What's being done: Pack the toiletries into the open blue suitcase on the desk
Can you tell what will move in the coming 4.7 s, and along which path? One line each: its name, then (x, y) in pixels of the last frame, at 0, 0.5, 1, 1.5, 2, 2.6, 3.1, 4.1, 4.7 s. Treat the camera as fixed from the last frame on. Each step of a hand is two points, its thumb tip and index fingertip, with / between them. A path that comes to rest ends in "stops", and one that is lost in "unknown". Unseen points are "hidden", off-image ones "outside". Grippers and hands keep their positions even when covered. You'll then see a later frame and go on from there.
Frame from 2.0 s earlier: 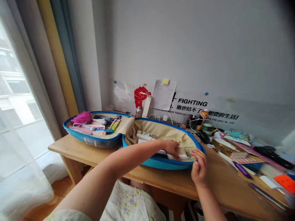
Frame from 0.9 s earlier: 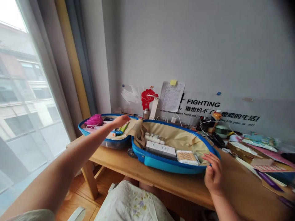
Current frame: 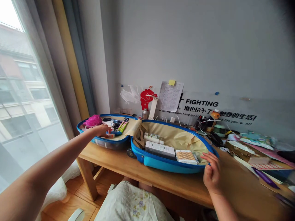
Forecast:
small pale pink box: (109, 135) (141, 120) (156, 131) stops
blue bottle: (117, 133) (117, 133) (117, 133) (117, 133) (117, 133) (115, 133) (136, 137) (178, 146) (174, 145)
left hand: (110, 138)/(109, 134) (134, 120)/(134, 119) (154, 131)/(154, 130) (156, 132)/(155, 130) (152, 122)/(154, 120) (110, 137)/(115, 132) unknown

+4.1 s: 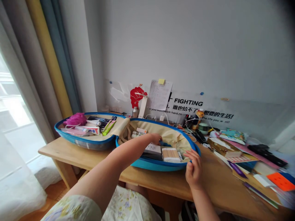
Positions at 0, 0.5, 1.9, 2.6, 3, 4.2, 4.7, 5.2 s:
small clear bottle with white cap: hidden hidden (83, 130) (142, 135) (142, 136) (144, 140) stops
left hand: (161, 145)/(161, 142) (162, 142)/(164, 136) (91, 130)/(86, 123) (140, 137)/(139, 135) unknown

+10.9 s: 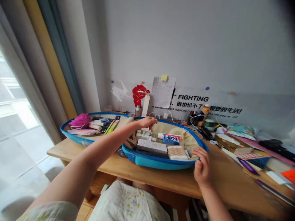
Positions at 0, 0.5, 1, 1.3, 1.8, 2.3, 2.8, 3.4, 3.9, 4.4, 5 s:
tiny clear vial: (155, 123) (160, 131) (160, 139) (159, 140) (161, 135) (161, 135) (161, 135) (161, 140) hidden hidden hidden
left hand: (157, 120)/(156, 125) (162, 130)/(161, 131) (158, 141)/(157, 141) (158, 143)/(158, 142) (163, 133)/(160, 136) unknown

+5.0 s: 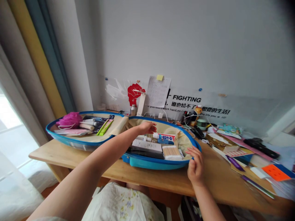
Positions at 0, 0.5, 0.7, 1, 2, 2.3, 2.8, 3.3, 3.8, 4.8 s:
tiny clear vial: hidden (158, 131) (157, 137) (157, 138) (155, 137) (156, 140) hidden hidden hidden hidden
beige cosmetic tube: (87, 126) (87, 126) (87, 126) (87, 126) (87, 126) (87, 126) (87, 126) (87, 127) (86, 127) (142, 134)
left hand: (154, 124)/(157, 126) (158, 131)/(159, 130) (157, 137)/(159, 135) (156, 140)/(158, 139) (155, 136)/(155, 136) (157, 142)/(155, 139) (158, 127)/(157, 128) (100, 115)/(104, 116) (87, 128)/(90, 127) (142, 135)/(143, 131)

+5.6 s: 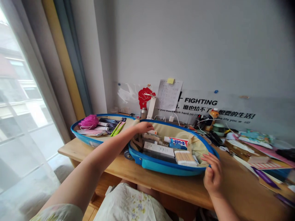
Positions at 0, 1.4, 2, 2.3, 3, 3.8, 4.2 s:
small white tube: (102, 128) (120, 114) (153, 133) (153, 134) (150, 135) stops
small white bottle: (103, 124) (103, 124) (103, 124) (103, 124) (103, 124) (106, 123) (128, 113)
left hand: (153, 128)/(151, 129) (120, 116)/(121, 113) (153, 135)/(154, 133) (153, 136)/(152, 134) (142, 114)/(143, 115) (111, 125)/(110, 123) (129, 114)/(130, 111)

